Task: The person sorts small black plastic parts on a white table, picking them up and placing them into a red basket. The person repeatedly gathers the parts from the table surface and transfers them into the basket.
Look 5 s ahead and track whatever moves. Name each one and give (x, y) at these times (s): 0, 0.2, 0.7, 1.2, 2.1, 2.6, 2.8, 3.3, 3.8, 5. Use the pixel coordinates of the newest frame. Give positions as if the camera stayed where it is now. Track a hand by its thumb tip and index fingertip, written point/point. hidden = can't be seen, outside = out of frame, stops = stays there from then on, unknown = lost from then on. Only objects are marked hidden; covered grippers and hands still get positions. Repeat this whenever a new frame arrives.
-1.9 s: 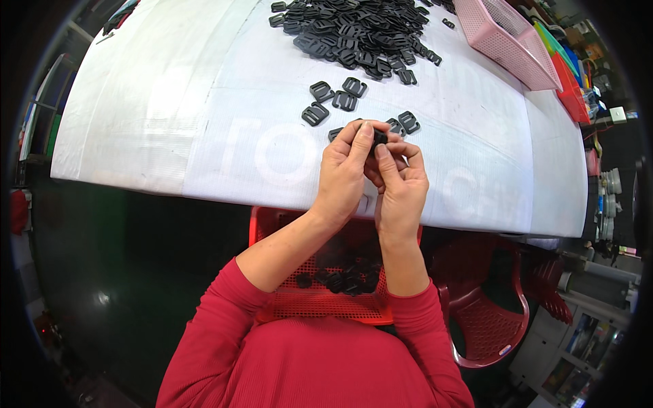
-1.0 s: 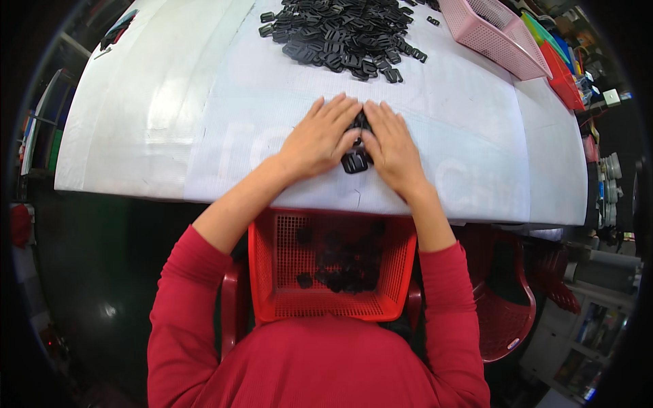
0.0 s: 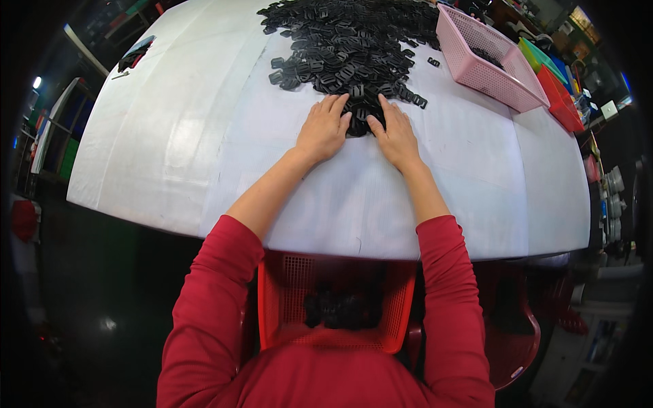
bunch of black plastic buckles: (359, 112) (364, 148) (360, 175) (360, 169) hidden hidden hidden hidden hidden hidden
black plastic buckle: hidden hidden (381, 213) (363, 210) (361, 217) stops
left hand: (346, 116)/(341, 95) (351, 146)/(353, 126) (305, 200)/(312, 179) (321, 211)/(327, 185) (292, 180)/(293, 166) (335, 169)/(338, 150) (344, 166)/(344, 150) (343, 171)/(343, 153) (354, 158)/(357, 140) (356, 160)/(359, 151)
right hand: (368, 119)/(381, 97) (361, 148)/(366, 122) (391, 197)/(395, 179) (367, 202)/(364, 192) (347, 186)/(341, 174) (358, 180)/(358, 163) (362, 180)/(360, 169) (382, 161)/(384, 148) (371, 169)/(376, 154) (403, 190)/(408, 179)

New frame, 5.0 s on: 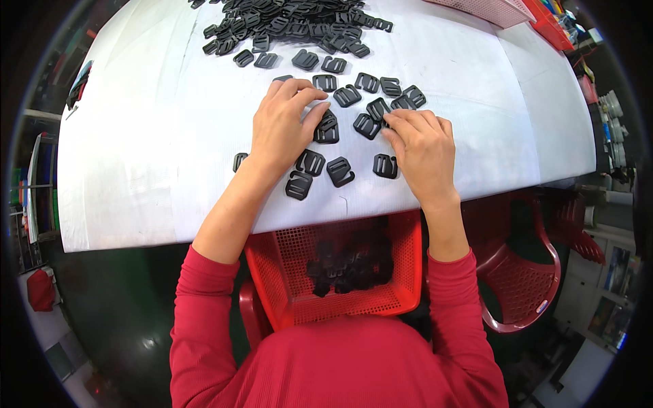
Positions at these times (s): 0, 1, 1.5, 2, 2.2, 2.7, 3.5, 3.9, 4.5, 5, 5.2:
bunch of black plastic buckles: hidden hidden hidden hidden hidden hidden (325, 127) (325, 127) (325, 127) (324, 139) (318, 152)
left hand: (322, 106)/(323, 95) (380, 124)/(380, 106) (370, 97)/(372, 85) (289, 89)/(296, 76) (275, 86)/(282, 73) (257, 74)/(263, 62) (245, 72)/(251, 60) (257, 116)/(262, 95) (292, 99)/(299, 79) (297, 165)/(298, 124) (276, 153)/(272, 115)
right hand: (388, 128)/(391, 115) (403, 97)/(403, 83) (410, 98)/(408, 86) (434, 129)/(431, 118) (426, 144)/(424, 128) (400, 151)/(400, 140) (319, 246)/(320, 224) (348, 181)/(346, 152) (343, 87)/(338, 72) (341, 177)/(338, 141) (341, 171)/(345, 150)

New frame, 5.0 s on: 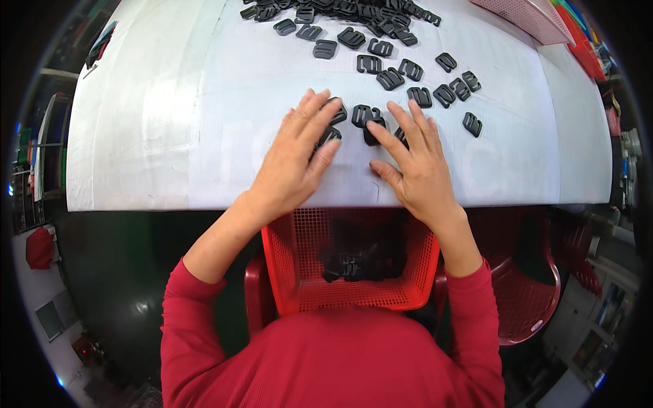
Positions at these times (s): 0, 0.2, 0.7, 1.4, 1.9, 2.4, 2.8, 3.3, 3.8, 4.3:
bunch of black plastic buckles: (362, 122) (354, 134) (366, 200) hidden hidden hidden hidden hidden hidden hidden
bunch of black plastic buckles: (416, 86) (416, 86) (416, 86) (407, 82) (396, 101) (384, 142) (380, 162) hidden hidden hidden
bunch of black plastic buckles: hidden hidden hidden hidden hidden hidden hidden (362, 32) (360, 31) (371, 112)
left hand: (331, 145)/(337, 102) (311, 128)/(311, 89) (357, 214)/(360, 168) (339, 83)/(343, 53) (361, 89)/(370, 58) (368, 120)/(379, 86) (362, 158)/(380, 123) (297, 86)/(308, 61) (341, 32)/(339, 7) (316, 149)/(335, 124)
right hand: (373, 164)/(377, 126) (375, 157)/(382, 136) (369, 220)/(370, 179) (418, 91)/(422, 62) (409, 92)/(397, 69) (398, 117)/(399, 83) (390, 168)/(393, 126) (444, 115)/(447, 88) (371, 19)/(370, 9) (400, 135)/(398, 116)

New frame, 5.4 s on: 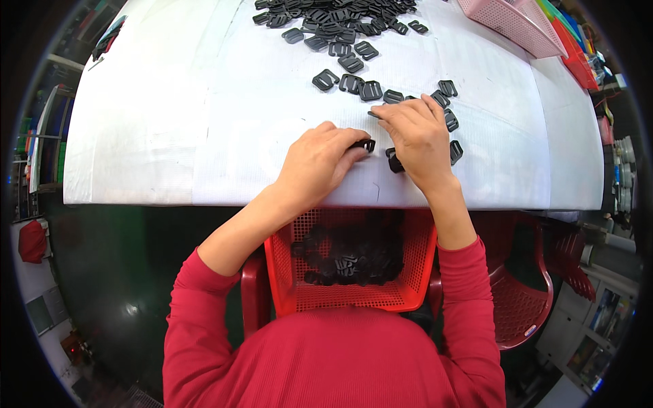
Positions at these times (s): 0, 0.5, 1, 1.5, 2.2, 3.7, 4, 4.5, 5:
black plastic buckle: (377, 114) (375, 139) (375, 139) (375, 139) (375, 139) hidden hidden hidden hidden
black plastic buckle: (325, 80) (330, 95) stops
black plastic buckle: (366, 50) (366, 50) (379, 52) (397, 61) stops
left hand: (357, 160)/(363, 138) (328, 91)/(328, 84) (359, 72)/(352, 63) (364, 54)/(367, 44) (363, 139)/(375, 127) (422, 103)/(423, 92) (432, 117)/(433, 102) (430, 126)/(435, 109) (399, 87)/(405, 75)
right hand: (382, 126)/(377, 111) (373, 91)/(373, 82) (378, 55)/(376, 44) (391, 112)/(389, 99) (416, 147)/(415, 136) (438, 98)/(439, 87) (463, 101)/(463, 95) (451, 169)/(457, 153) (445, 157)/(452, 135)

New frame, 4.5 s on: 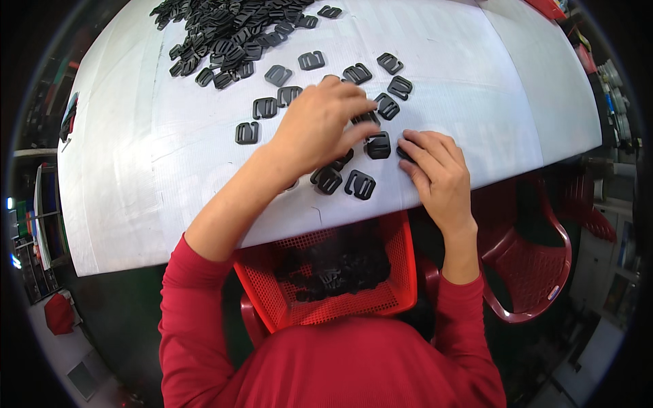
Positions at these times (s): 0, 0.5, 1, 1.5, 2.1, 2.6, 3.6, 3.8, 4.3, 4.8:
bunch of black plastic buckles: (345, 163) (345, 163) (326, 167) (326, 233) hidden hidden hidden hidden hidden hidden
bunch of black plastic buckles: hidden hidden (318, 102) (318, 102) (317, 88) (318, 191) hidden hidden hidden hidden
bunch of black plastic buckles: hidden hidden hidden hidden hidden (228, 60) (242, 56) (262, 65) (312, 110) (295, 118)
left hand: (368, 120)/(369, 98) (308, 94)/(311, 78) (264, 197)/(249, 153) (316, 257)/(318, 210) (322, 138)/(297, 53) (321, 215)/(315, 152) (223, 35)/(230, 30) (254, 49)/(254, 38) (307, 160)/(316, 133) (271, 189)/(275, 173)
right hand: (406, 160)/(407, 140) (394, 149)/(396, 122) (350, 206)/(358, 148) (331, 267)/(327, 220) (329, 106)/(342, 39) (324, 203)/(325, 153) (253, 109)/(261, 39) (258, 103)/(259, 37) (361, 130)/(352, 97) (313, 165)/(303, 143)

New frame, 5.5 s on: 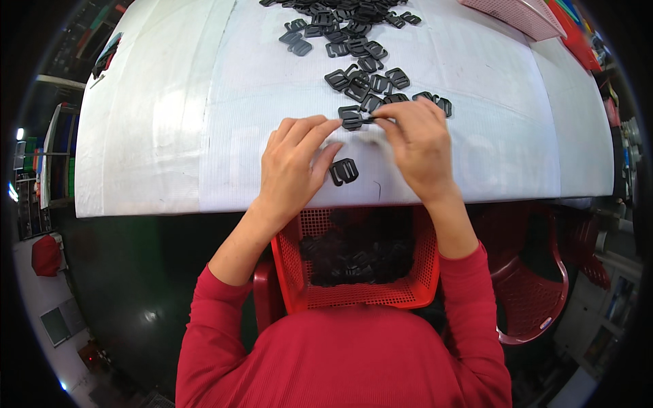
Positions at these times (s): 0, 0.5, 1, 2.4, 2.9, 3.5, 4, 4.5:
black plastic buckle: (369, 120) (395, 164) stops
black plastic buckle: hidden (417, 146) (430, 146) stops
black plastic buckle: hidden hidden hidden (337, 79) (317, 88) stops
left hand: (337, 146)/(340, 123) (339, 126)/(344, 114) (385, 109)/(408, 93) (338, 93)/(338, 69) (321, 76)/(318, 73) (338, 60)/(339, 54) outside/(470, 403) (254, 255)/(277, 244)
right hand: (379, 123)/(379, 121) (412, 158)/(416, 138) (436, 130)/(440, 119) (355, 115)/(357, 104) (365, 80)/(362, 64) (381, 81)/(384, 69) (408, 139)/(413, 124) (455, 137)/(464, 115)

